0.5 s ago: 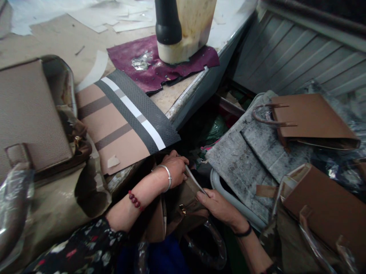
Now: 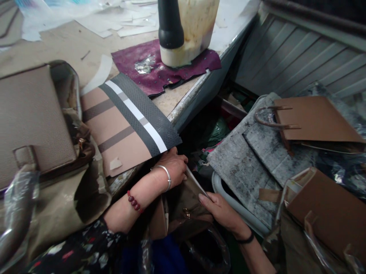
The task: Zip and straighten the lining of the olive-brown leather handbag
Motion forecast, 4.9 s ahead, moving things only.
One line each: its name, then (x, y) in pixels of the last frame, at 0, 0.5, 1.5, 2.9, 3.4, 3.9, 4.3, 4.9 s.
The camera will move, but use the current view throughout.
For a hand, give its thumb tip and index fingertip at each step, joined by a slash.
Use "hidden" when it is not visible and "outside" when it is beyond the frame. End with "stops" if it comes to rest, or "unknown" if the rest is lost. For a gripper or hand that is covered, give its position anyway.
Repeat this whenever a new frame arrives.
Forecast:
olive-brown leather handbag: (184, 211) (184, 211) (188, 207) hidden (196, 211) (189, 210) (190, 207) (192, 208)
right hand: (199, 196)/(200, 208) (199, 197)/(201, 208) (203, 199)/(198, 194) (199, 203)/(201, 207) (195, 187)/(195, 190) (196, 182)/(201, 190) (196, 183)/(197, 191) (195, 179)/(193, 184)

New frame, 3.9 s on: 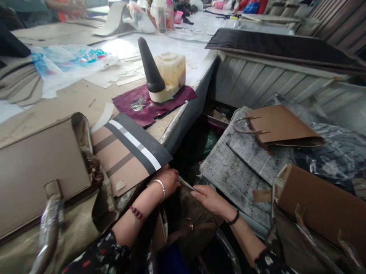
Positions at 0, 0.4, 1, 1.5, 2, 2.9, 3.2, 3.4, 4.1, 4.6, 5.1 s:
olive-brown leather handbag: (189, 221) (189, 217) (191, 218) (186, 224) (190, 231) (190, 228) (189, 228) (187, 229) (187, 267) outside outside
right hand: (191, 193)/(197, 200) (192, 193)/(194, 201) (190, 190)/(189, 195) (183, 184)/(189, 193) (186, 190)/(190, 199) (184, 190)/(181, 195) (183, 189)/(183, 195) (181, 183)/(185, 194) (204, 192)/(208, 211) (247, 234)/(227, 190) outside

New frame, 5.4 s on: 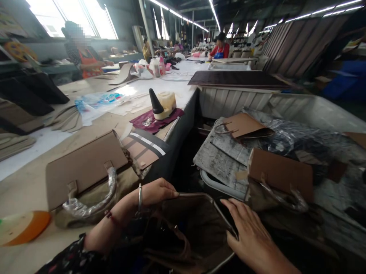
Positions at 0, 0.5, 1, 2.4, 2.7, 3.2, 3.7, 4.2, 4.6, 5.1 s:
olive-brown leather handbag: (188, 234) (175, 219) (175, 217) (176, 211) (175, 211) (173, 210) (170, 212) (170, 213) (181, 206) (178, 201)
left hand: (180, 195)/(175, 204) (177, 186)/(170, 196) (181, 182)/(172, 193) (175, 180)/(173, 192) (173, 193)/(176, 191) (172, 191)/(174, 192) (170, 192)/(174, 189) (170, 191)/(171, 197) (174, 194)/(175, 197) unknown
right hand: (231, 228)/(221, 203) (197, 201)/(190, 197) (186, 220)/(190, 209) (178, 192)/(178, 197) (179, 191)/(180, 196) (178, 188)/(179, 193) (177, 187)/(179, 193) (176, 187)/(179, 193) (177, 189)/(180, 193) (184, 190)/(184, 193)

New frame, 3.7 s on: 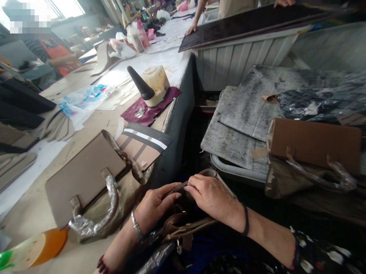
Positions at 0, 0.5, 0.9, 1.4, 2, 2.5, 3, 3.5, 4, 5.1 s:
olive-brown leather handbag: (184, 217) (184, 218) (195, 206) (191, 201) (188, 211) (185, 214) (190, 207) (189, 201) (187, 201) (186, 206)
left hand: (180, 194)/(184, 187) (179, 194)/(182, 197) (184, 196)/(187, 195) unknown
right hand: (187, 187)/(191, 192) (186, 187)/(190, 192) (187, 188)/(192, 191) (195, 188)/(197, 189) (195, 180)/(191, 172) (192, 180)/(191, 182) (203, 181)/(204, 182) (197, 172)/(200, 173) (194, 170)/(197, 172) (193, 174)/(194, 177)

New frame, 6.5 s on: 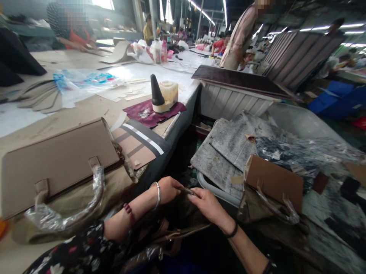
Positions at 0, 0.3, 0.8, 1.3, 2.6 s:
olive-brown leather handbag: (174, 225) (175, 220) (175, 217) (197, 221) (182, 214)
left hand: (180, 192)/(186, 194) (179, 191)/(184, 193) (178, 190)/(185, 193) (194, 192)/(198, 191) (182, 185)/(188, 186)
right hand: (189, 195)/(184, 197) (188, 192)/(188, 198) (187, 190)/(189, 200) (198, 191)/(198, 195) (196, 187)/(194, 190)

